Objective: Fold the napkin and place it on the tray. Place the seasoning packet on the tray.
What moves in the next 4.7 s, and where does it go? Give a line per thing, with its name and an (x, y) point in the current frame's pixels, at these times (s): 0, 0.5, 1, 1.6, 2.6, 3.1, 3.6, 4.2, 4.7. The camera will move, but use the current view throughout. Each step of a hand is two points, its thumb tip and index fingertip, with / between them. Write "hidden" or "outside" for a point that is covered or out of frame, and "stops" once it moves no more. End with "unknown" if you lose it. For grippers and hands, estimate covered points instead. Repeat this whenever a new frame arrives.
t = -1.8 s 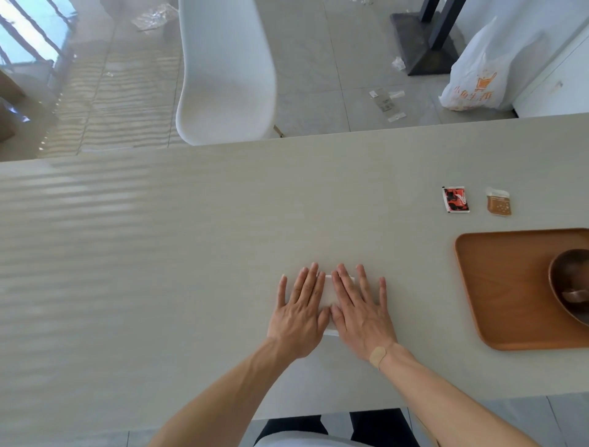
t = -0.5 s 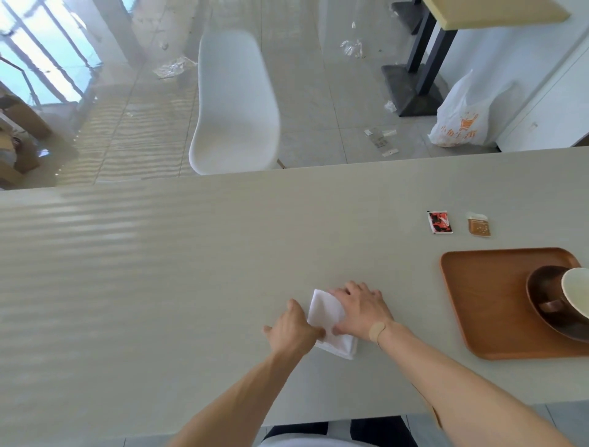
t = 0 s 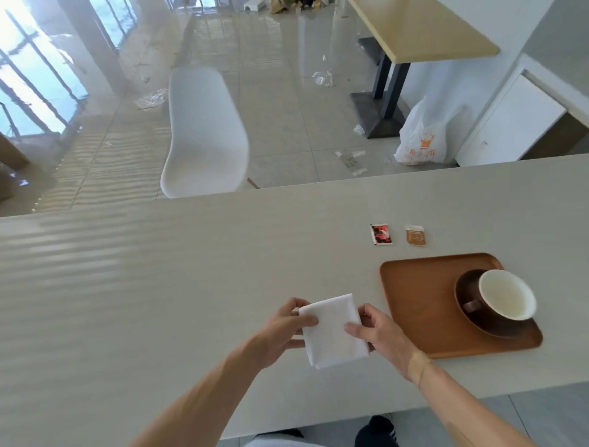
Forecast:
white folded napkin: (333, 331) (434, 331) (431, 332) (425, 326) stops
left hand: (316, 324)/(313, 314) (421, 347)/(412, 320) (418, 340)/(412, 322) (411, 332)/(401, 311) (428, 338)/(410, 301) (423, 335)/(408, 302) (420, 361)/(413, 328) (418, 357)/(414, 326) (412, 304)/(412, 303)
right hand: (345, 327)/(350, 324) (450, 327)/(452, 308) (451, 344)/(449, 308) (447, 334)/(442, 302) (436, 340)/(430, 307) (434, 338)/(430, 304) (451, 365)/(441, 327) (449, 367)/(439, 328) (445, 294)/(434, 290)

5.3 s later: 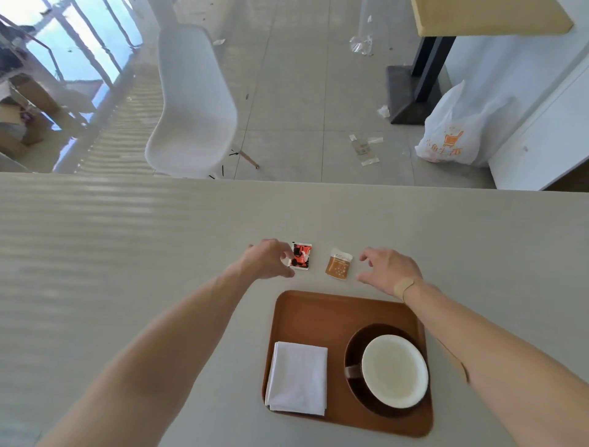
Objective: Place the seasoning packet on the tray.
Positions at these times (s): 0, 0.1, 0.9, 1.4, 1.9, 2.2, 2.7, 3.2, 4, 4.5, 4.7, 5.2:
red and black seasoning packet: (300, 255) (300, 255) (299, 255) (292, 258) (287, 291) (288, 312) (294, 312) stops
clear packet of brown seasoning: (339, 265) (339, 265) (340, 264) (348, 269) (339, 295) (327, 315) (322, 316) (322, 316) (320, 317) stops
left hand: (294, 271)/(293, 255) (296, 268)/(297, 247) (298, 261)/(296, 240) (285, 256)/(286, 249) (279, 281)/(280, 278) (282, 301)/(285, 297) (290, 297)/(292, 290) (292, 302)/(291, 295) (294, 325)/(296, 296) stops
right hand: (356, 272)/(360, 257) (349, 270)/(355, 252) (337, 271)/(347, 254) (354, 270)/(354, 261) (344, 292)/(343, 284) (332, 311)/(330, 304) (327, 307)/(327, 300) (322, 308)/(326, 295) (318, 324)/(319, 297) stops

